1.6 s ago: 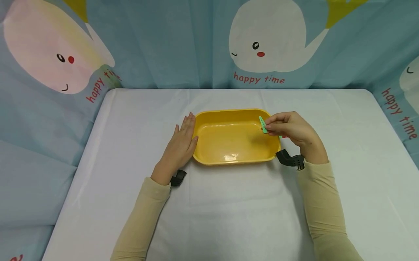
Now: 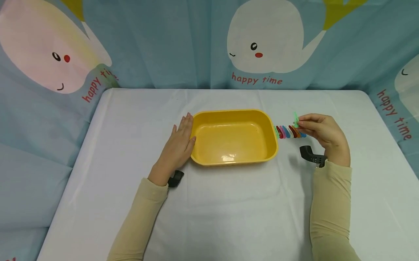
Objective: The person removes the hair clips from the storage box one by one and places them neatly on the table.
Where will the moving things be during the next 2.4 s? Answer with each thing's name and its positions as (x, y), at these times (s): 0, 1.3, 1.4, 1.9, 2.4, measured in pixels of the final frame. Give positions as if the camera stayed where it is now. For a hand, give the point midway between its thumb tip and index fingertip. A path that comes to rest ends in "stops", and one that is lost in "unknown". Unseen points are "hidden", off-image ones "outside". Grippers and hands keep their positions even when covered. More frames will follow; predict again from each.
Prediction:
light green hair clip: (296, 120) (305, 128) stops
right hand: (296, 121) (305, 128) (306, 129) stops

